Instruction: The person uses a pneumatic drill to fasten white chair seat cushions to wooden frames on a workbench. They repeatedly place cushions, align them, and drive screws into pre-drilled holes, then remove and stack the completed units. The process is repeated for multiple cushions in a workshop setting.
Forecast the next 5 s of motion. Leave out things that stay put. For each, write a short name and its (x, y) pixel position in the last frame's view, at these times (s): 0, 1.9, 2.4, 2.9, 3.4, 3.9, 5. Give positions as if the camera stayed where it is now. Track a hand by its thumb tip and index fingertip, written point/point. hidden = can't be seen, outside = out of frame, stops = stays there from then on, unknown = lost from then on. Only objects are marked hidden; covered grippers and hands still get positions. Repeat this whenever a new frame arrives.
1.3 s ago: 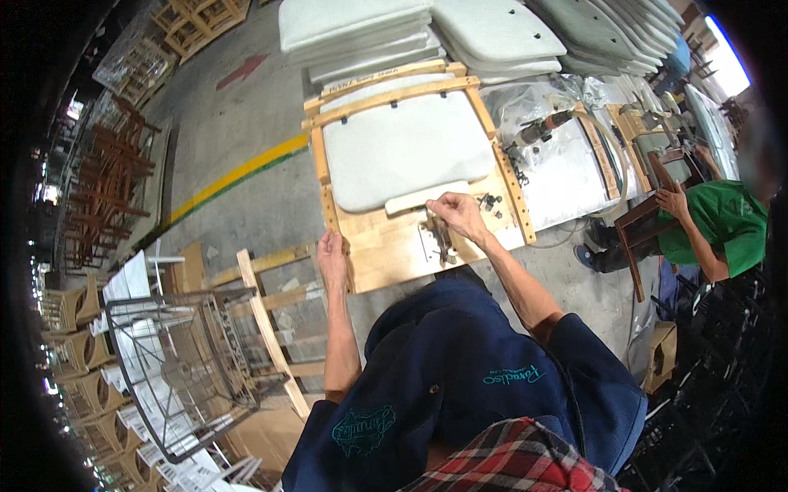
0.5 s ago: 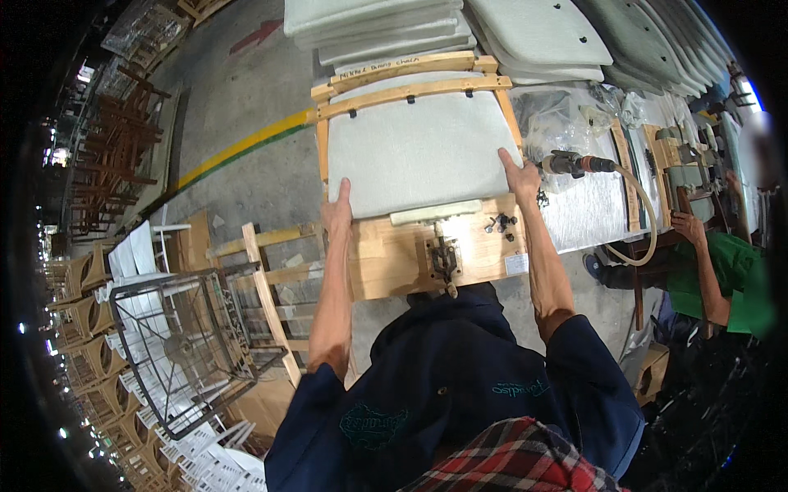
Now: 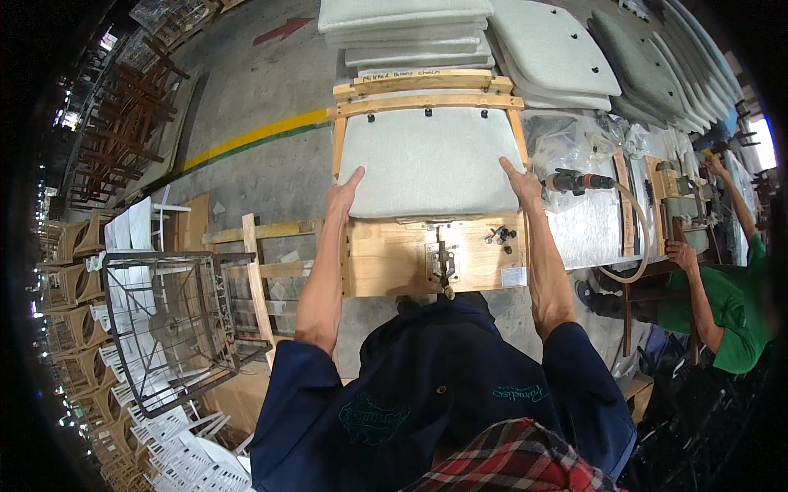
white seat cushion with black clips: (427, 160) (580, 28) (559, 35) stops
plain white seat cushion: (404, 11) (404, 11) (404, 11) (404, 11) (404, 11) (414, 13) (423, 133)
left hand: (363, 169)/(349, 188) (345, 368)/(344, 373) (385, 362)/(381, 368) (350, 184)/(322, 178) (362, 174)/(340, 175) (362, 175)/(344, 177) (317, 205)/(346, 182)
right hand: (501, 161)/(518, 177) (602, 56)/(594, 54) (587, 96)/(581, 103) (565, 50)/(571, 57) (505, 18)/(529, 22) outside/(497, 13) (438, 223)/(457, 193)

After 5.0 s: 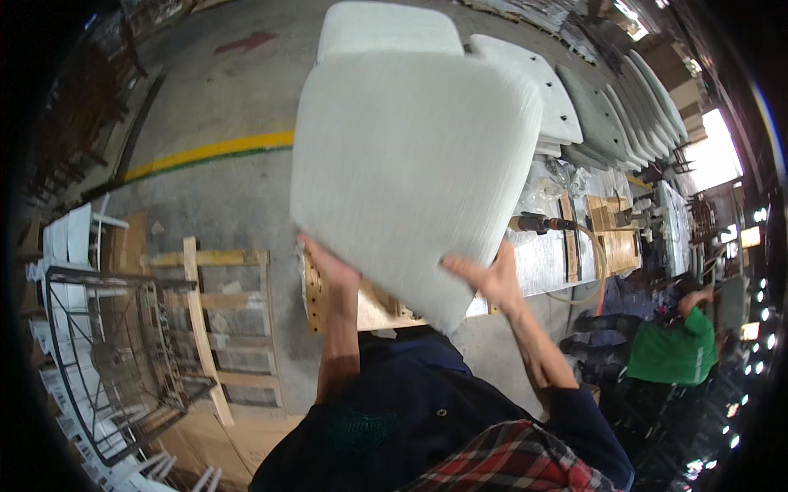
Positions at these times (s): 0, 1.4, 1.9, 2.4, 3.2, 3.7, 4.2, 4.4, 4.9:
plain white seat cushion: (412, 175) (389, 256) (391, 222) (395, 227) (400, 217) (397, 207) (396, 214) stops
left hand: (293, 238)/(317, 215) (301, 296)/(313, 293) (343, 250)/(363, 246) (344, 245)/(362, 241) (375, 240)/(369, 232) (371, 236)/(367, 233) (256, 234)/(240, 228) (299, 279)/(282, 266) (384, 288)/(369, 268)
right hand: (444, 263)/(453, 235) (544, 281)/(510, 264) (497, 252)/(483, 251) (481, 250)/(478, 249) (469, 253)/(464, 249) (457, 248)/(450, 248) (451, 260)/(451, 259) (442, 273)/(452, 263) (432, 275)/(435, 259)

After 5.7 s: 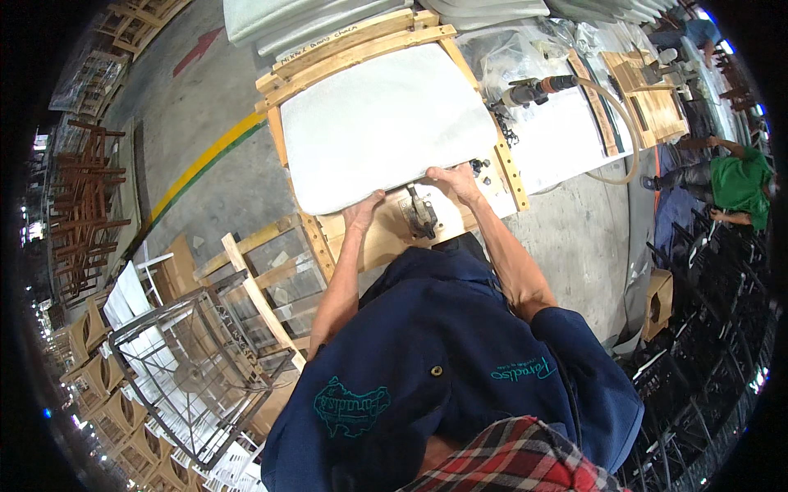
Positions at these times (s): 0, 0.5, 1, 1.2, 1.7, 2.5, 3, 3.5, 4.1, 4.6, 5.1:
left hand: (386, 190)/(368, 180) (379, 180)/(362, 178) (370, 177)/(366, 180) (372, 174)/(365, 179) (397, 186)/(366, 191) (391, 180)/(386, 185) (388, 182)/(379, 183) (383, 178)/(379, 192) (369, 186)/(349, 189) (372, 155)/(340, 142) (363, 188)/(362, 194)
right hand: (425, 169)/(430, 149) (429, 161)/(439, 144) (443, 150)/(442, 160) (442, 147)/(441, 156) (447, 153)/(458, 150) (409, 219)/(416, 227) (465, 137)/(458, 144) (461, 142)/(452, 150) (451, 146)/(470, 128) (412, 127)/(421, 95) (462, 141)/(461, 157)

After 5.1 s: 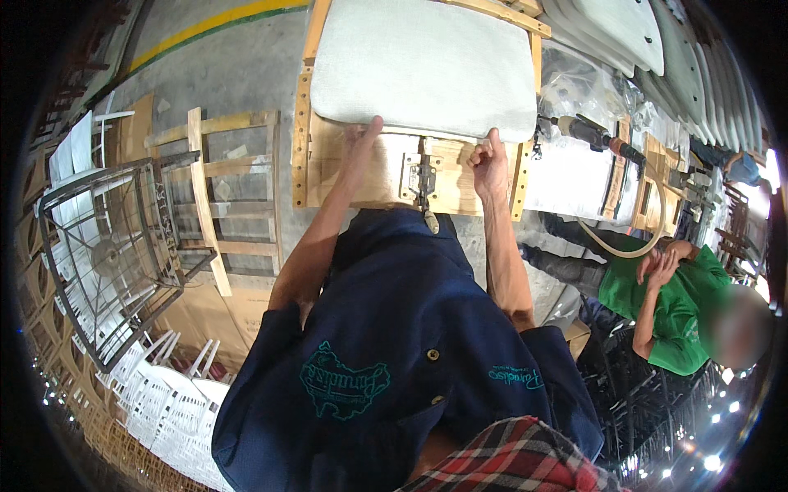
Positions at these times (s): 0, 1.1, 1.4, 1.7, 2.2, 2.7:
left hand: (377, 121)/(368, 125) (393, 128)/(386, 130) (396, 128)/(383, 127) (393, 123)/(368, 118) (399, 90)/(382, 58) (453, 108)/(440, 70)
right hand: (497, 130)/(486, 142) (399, 116)/(432, 75) (402, 122)/(430, 70) (444, 78)/(468, 48) (458, 69)/(481, 45) (455, 121)/(465, 112)

